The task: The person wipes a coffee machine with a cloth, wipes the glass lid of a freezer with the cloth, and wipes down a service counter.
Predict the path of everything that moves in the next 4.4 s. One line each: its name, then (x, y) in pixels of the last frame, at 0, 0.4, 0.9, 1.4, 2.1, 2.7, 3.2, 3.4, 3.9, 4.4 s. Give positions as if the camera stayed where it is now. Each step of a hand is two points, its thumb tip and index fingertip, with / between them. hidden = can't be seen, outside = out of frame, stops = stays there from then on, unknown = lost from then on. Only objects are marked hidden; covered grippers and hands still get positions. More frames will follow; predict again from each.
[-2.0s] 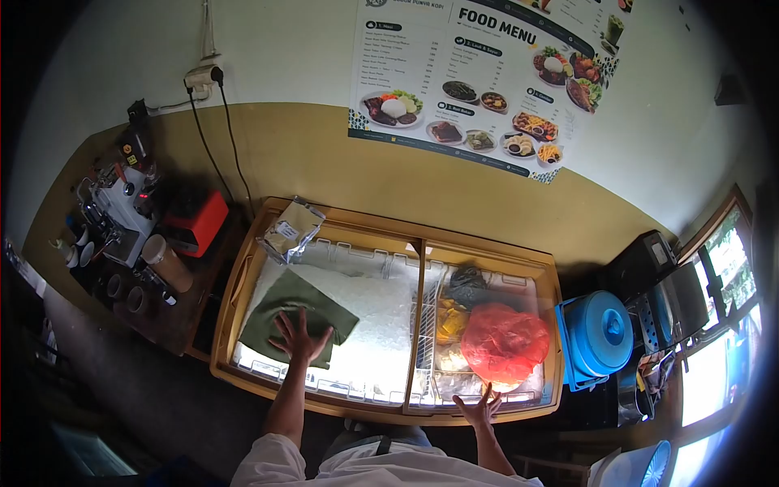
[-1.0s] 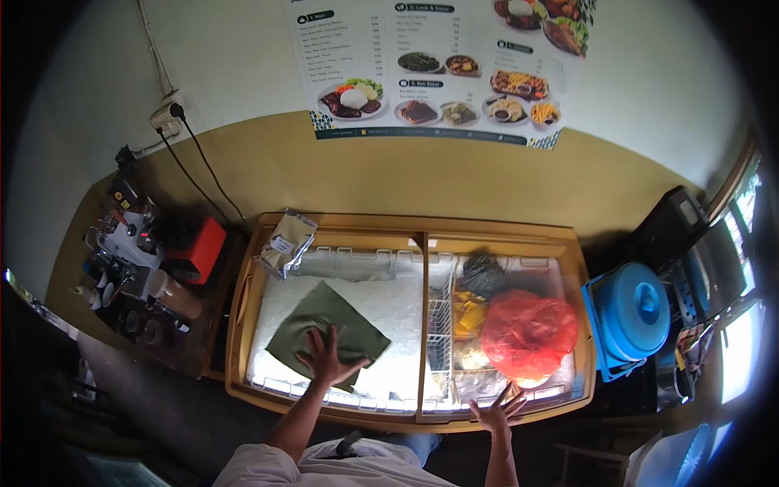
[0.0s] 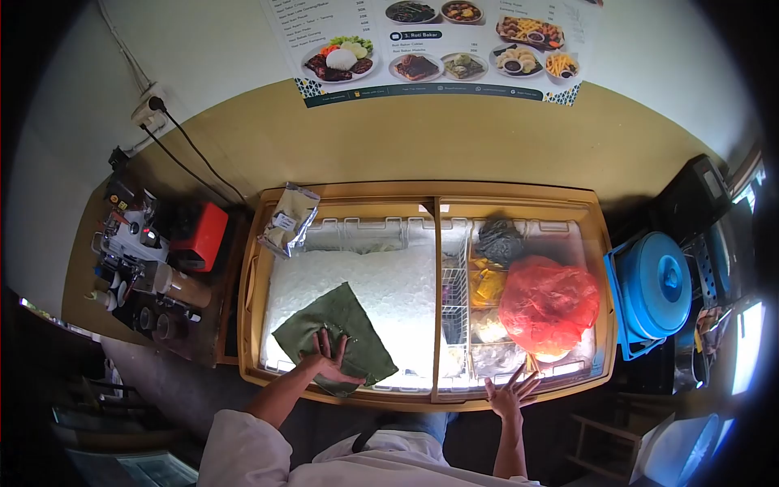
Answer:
green cloth: (333, 338) (335, 341) (347, 347) (466, 355) (490, 362) (551, 338) (536, 302) (525, 283) (539, 344) (569, 353)
left hand: (363, 383)/(340, 337) (373, 383)/(342, 336) (388, 364)/(368, 349) (512, 378)/(514, 360) (482, 385)/(484, 353) (505, 376)/(504, 365) (476, 377)/(474, 372) (477, 377)/(475, 372) (478, 378)/(475, 372) (481, 384)/(477, 380)
right hand: (484, 381)/(525, 367) (502, 393)/(522, 378) (502, 426)/(499, 410) (566, 379)/(567, 375) (527, 360)/(532, 352) (571, 314)/(580, 301) (526, 296)/(538, 271) (511, 273)/(522, 248) (518, 359)/(527, 328) (554, 358)/(572, 329)

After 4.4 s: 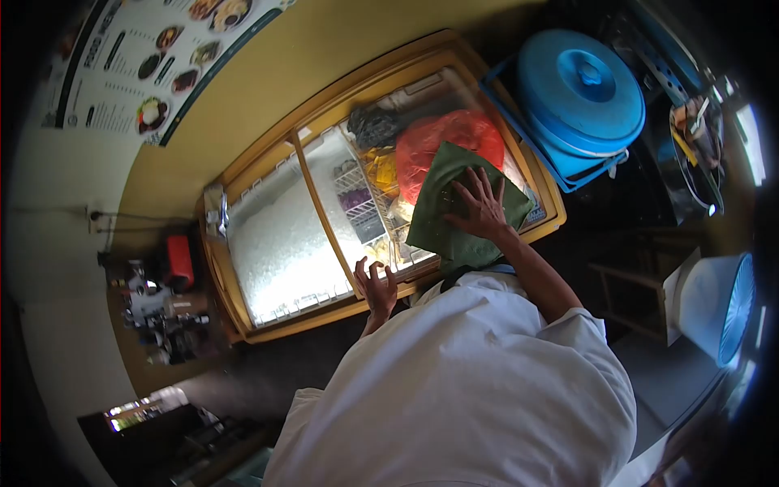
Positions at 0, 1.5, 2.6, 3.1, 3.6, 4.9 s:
green cloth: (467, 207) (411, 201) (287, 276) (271, 256) (258, 239) (255, 241)
left hand: (388, 269)/(381, 267) (389, 286)/(378, 278) (282, 307)/(274, 305) (287, 362)/(291, 360) (260, 359)/(265, 358) (250, 308)/(255, 305)
right hand: (450, 218)/(457, 180) (398, 189)/(405, 156) (288, 294)/(277, 262) unknown

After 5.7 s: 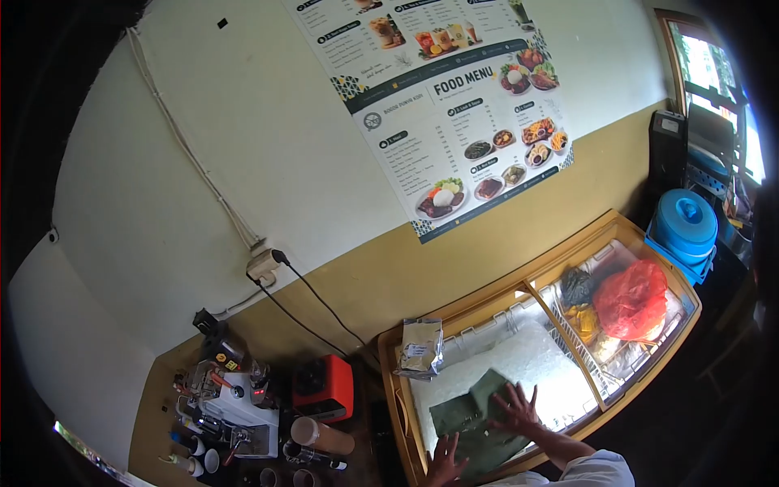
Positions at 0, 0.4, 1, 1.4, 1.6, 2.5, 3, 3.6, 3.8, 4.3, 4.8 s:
green cloth: (480, 425) (488, 419) (515, 420) (490, 424) (499, 389) (483, 431) (483, 413) (478, 425) (476, 447) (460, 441) (482, 444)
left hand: (467, 456)/(458, 437) (462, 461)/(449, 441) (462, 461)/(449, 443) (461, 463)/(449, 446) (459, 468)/(450, 452) (480, 460)/(474, 445) (482, 442)/(476, 412) (480, 458)/(467, 438) (489, 458)/(475, 440) (489, 455)/(458, 428) (519, 450)/(481, 433)
right hand: (489, 425)/(495, 396) (470, 428)/(478, 402) (505, 437)/(501, 412) (477, 450)/(472, 422) (483, 393)/(498, 366) (498, 437)/(502, 417) (482, 418)/(487, 395) (479, 434)/(485, 409) (487, 456)/(482, 433) (617, 374)/(640, 362) (611, 383)/(639, 362)

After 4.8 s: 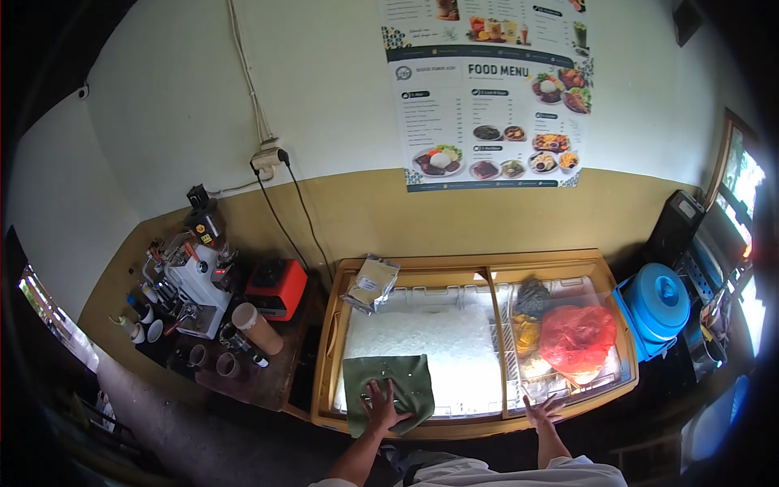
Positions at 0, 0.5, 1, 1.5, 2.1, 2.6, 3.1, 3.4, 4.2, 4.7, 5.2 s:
green cloth: (387, 392) (402, 399) (409, 396) (434, 404) (435, 408) (460, 406) (532, 397) (566, 385) (596, 356) (589, 290) (586, 362)
left hand: (416, 414)/(390, 381) (434, 430)/(429, 413) (445, 423)/(442, 408) (462, 435)/(462, 420) (464, 437)/(460, 425) (489, 422)/(486, 415) (543, 393)/(539, 379) (556, 373)/(547, 360) (566, 345)/(560, 343) (566, 321)/(560, 318) (556, 393)/(546, 395)
right hand: (523, 398)/(557, 394) (519, 399)/(552, 393) (519, 397)/(554, 391) (522, 399)/(557, 393) (524, 400)/(548, 400) (494, 406)/(488, 404) (551, 389)/(549, 382) (580, 363)/(579, 361) (620, 333)/(615, 327) (616, 315)/(613, 308) (567, 349)/(572, 330)

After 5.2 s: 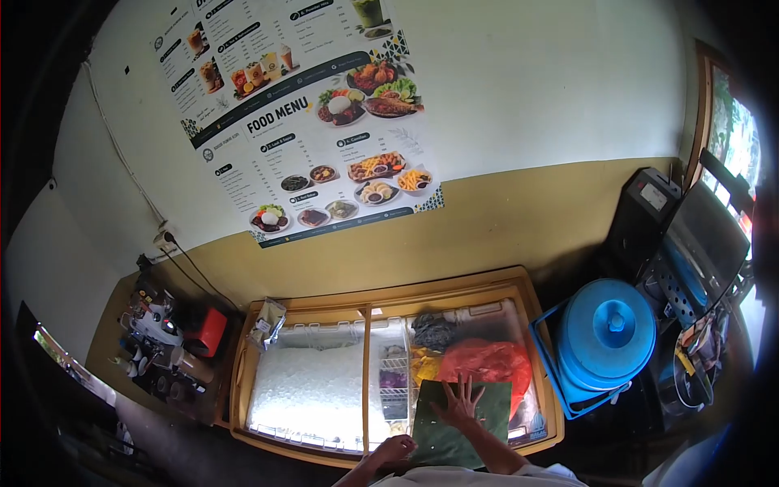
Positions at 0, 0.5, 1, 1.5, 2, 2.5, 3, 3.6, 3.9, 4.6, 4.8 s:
green cloth: (461, 421) (450, 425) (452, 424) (448, 436) (433, 434) (397, 420) (385, 425) (323, 419) (316, 417) (321, 420) (326, 419)
left hand: (418, 448)/(414, 447) (404, 471)/(397, 476) (371, 471)/(368, 479) (341, 443)/(344, 439) (352, 446)/(355, 448) (356, 432)/(360, 428) (363, 425)/(364, 425) (302, 414)/(292, 404) (336, 431)/(321, 407) (342, 431)/(328, 413) (341, 428)/(338, 415)
right hand: (434, 404)/(446, 382) (424, 408)/(432, 390) (432, 404)/(454, 388) (432, 419)/(460, 409) (418, 415)/(439, 402) (369, 414)/(378, 391) (350, 432)/(359, 403) (372, 444)/(373, 438) (387, 446)/(415, 430) (391, 450)/(422, 429) (376, 445)/(394, 428)

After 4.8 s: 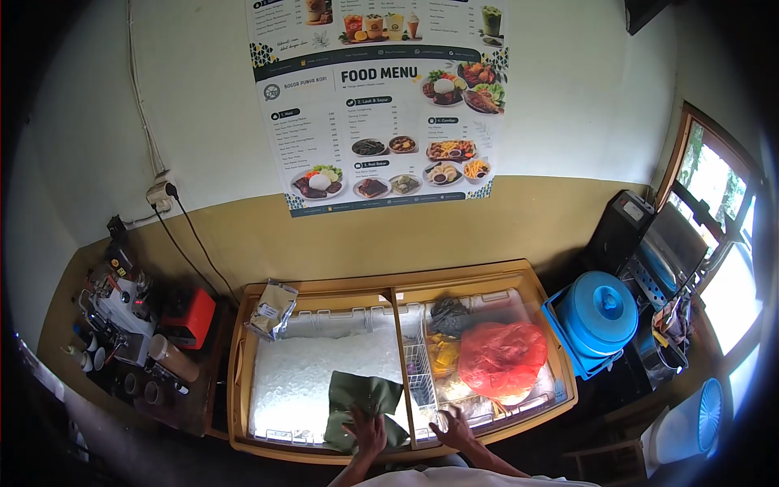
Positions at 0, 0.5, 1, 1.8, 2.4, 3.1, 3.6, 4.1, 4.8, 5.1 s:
green cloth: (364, 412) (437, 409) (500, 401) (476, 417) (500, 387) (467, 357) (456, 398) outside outside hidden
left hand: (384, 419)/(377, 405) (454, 411)/(442, 394) (490, 423)/(486, 398) (479, 447)/(473, 431) (489, 413)/(484, 409) (458, 448)/(452, 449) (432, 455)/(430, 454) outside unknown
right hand: (428, 429)/(441, 409) (460, 417)/(455, 410) (542, 382)/(546, 373) (483, 409)/(475, 400) (483, 391)/(489, 370) (448, 359)/(447, 337) (445, 397)/(438, 381) outside outside unknown

